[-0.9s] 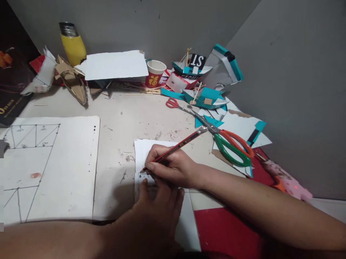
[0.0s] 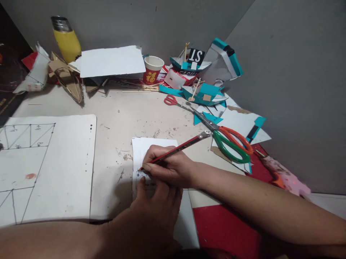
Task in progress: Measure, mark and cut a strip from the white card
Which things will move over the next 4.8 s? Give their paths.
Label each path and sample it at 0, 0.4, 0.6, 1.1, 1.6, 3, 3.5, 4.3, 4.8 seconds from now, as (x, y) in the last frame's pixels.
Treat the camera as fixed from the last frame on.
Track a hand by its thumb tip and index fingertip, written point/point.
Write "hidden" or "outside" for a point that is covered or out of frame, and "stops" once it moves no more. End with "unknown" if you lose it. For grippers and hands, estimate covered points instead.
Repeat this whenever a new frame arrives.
red and black pencil: (175, 151) (175, 151) (175, 150) (228, 186) (222, 190) (210, 159) (210, 159) (209, 160) (210, 162)
clear plastic ruler: (149, 181) (149, 180) (149, 180) (177, 180) (180, 179) (177, 153) (175, 153) (176, 154) (176, 156)
left hand: (184, 229)/(179, 187) (183, 231)/(179, 187) (184, 229)/(180, 186) (182, 236)/(181, 190) (180, 234)/(179, 191) (175, 218)/(167, 177) (175, 218)/(164, 169) unknown
right hand: (145, 167)/(150, 173) (144, 167)/(150, 173) (144, 167)/(149, 172) (202, 188)/(192, 164) (204, 187)/(193, 173) (195, 161)/(186, 147) (195, 160)/(186, 148) stops

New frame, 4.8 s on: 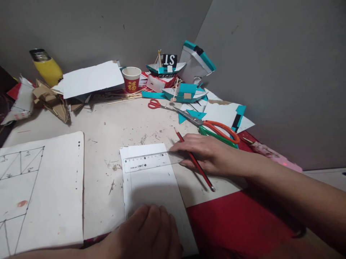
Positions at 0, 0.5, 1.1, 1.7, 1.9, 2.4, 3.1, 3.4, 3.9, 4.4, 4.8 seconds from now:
red and black pencil: (195, 160) (196, 164) (196, 164) (196, 164) (196, 163) (194, 162) (194, 161) (194, 161) (194, 161) (194, 160) (226, 126)
left hand: (178, 237)/(172, 221) (176, 227)/(166, 192) (175, 229)/(160, 186) (175, 230)/(161, 185) (174, 232)/(161, 183) (177, 238)/(162, 183) (175, 238)/(163, 183) (175, 238)/(163, 183) (175, 239)/(163, 182) (176, 238)/(165, 181) (176, 238)/(164, 179)
right hand: (182, 162)/(171, 153) (184, 166)/(172, 157) (183, 166)/(172, 156) (184, 167)/(173, 157) (183, 165)/(172, 156) (181, 165)/(171, 154) (181, 163)/(171, 153) (181, 163)/(171, 154) (181, 164)/(171, 154) (181, 163)/(171, 153) (195, 125)/(172, 135)

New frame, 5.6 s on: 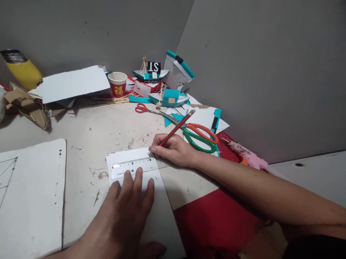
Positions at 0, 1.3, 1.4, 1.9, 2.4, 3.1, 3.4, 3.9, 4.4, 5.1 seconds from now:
red and black pencil: (173, 132) (173, 133) (175, 129) (140, 128) (128, 135) (129, 136) (129, 137) (130, 138) (175, 170) (198, 180)
clear plastic ruler: (150, 165) (150, 165) (150, 164) (147, 168) (145, 170) (145, 171) (145, 172) (145, 172) (150, 167) (171, 165)
left hand: (158, 241)/(153, 183) (160, 242)/(152, 183) (159, 242)/(152, 183) (165, 249)/(153, 183) (168, 251)/(154, 185) (168, 250)/(154, 186) (167, 250)/(153, 185) (166, 248)/(152, 186) (162, 247)/(151, 184) (148, 242)/(138, 180)
right hand: (150, 149)/(156, 154) (150, 149)/(156, 153) (151, 146)/(156, 151) (114, 155)/(124, 157) (106, 160)/(117, 161) (108, 161)/(117, 162) (108, 161)/(117, 163) (109, 160)/(117, 163) (157, 167)/(147, 150) (184, 170)/(173, 162)

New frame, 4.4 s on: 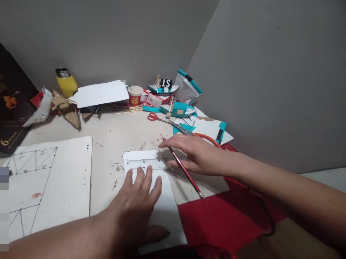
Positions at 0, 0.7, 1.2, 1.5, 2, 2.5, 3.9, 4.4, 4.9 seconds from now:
red and black pencil: (183, 167) (201, 179) (236, 189) (220, 188) (205, 195) (199, 193) (201, 195) (201, 196) (219, 142)
clear plastic ruler: (161, 165) (179, 165) (189, 163) (176, 165) (166, 179) (165, 180) (165, 181) stops
white rectangular card: (161, 198) (161, 198) (149, 190) (147, 172) (146, 166) stops
left hand: (168, 232)/(160, 181) (161, 210)/(154, 169) (134, 233)/(148, 213) (140, 207)/(144, 189) (150, 221)/(157, 204) (151, 219)/(149, 194) (156, 241)/(151, 191) stops
right hand: (168, 163)/(160, 150) (190, 170)/(181, 162) (214, 178)/(207, 165) (201, 177)/(193, 165) (189, 184)/(180, 178) (186, 181)/(175, 178) (187, 181)/(175, 178) (188, 182)/(175, 179) (187, 147)/(171, 149)

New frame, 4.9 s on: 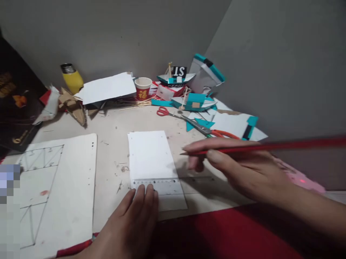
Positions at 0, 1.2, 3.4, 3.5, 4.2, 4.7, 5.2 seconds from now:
red and black pencil: (259, 147) (183, 134) hidden (246, 139) (207, 149) (209, 149) (233, 146)
left hand: (166, 252)/(159, 198) (165, 245)/(159, 198) outside/(161, 199) (169, 255)/(160, 196) (169, 248)/(162, 197) (162, 243)/(164, 198) (164, 245)/(162, 197)
right hand: (206, 152)/(183, 152) (167, 138)/(167, 147) unknown

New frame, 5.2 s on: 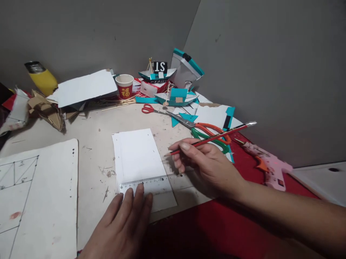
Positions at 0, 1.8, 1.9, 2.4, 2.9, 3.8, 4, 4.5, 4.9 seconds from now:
red and black pencil: (210, 140) (199, 142) (192, 146) (195, 149) (193, 150) stops
left hand: (155, 249)/(150, 199) (143, 222)/(150, 200) (144, 223)/(152, 200) (143, 220)/(154, 199) (142, 220)/(155, 199) (159, 244)/(154, 199) (160, 243)/(154, 200) (154, 234)/(155, 199) (141, 223)/(154, 200)
right hand: (179, 143)/(169, 150) (166, 166)/(168, 164) (166, 167)/(168, 165) (166, 168)/(169, 172) (165, 170)/(167, 174) stops

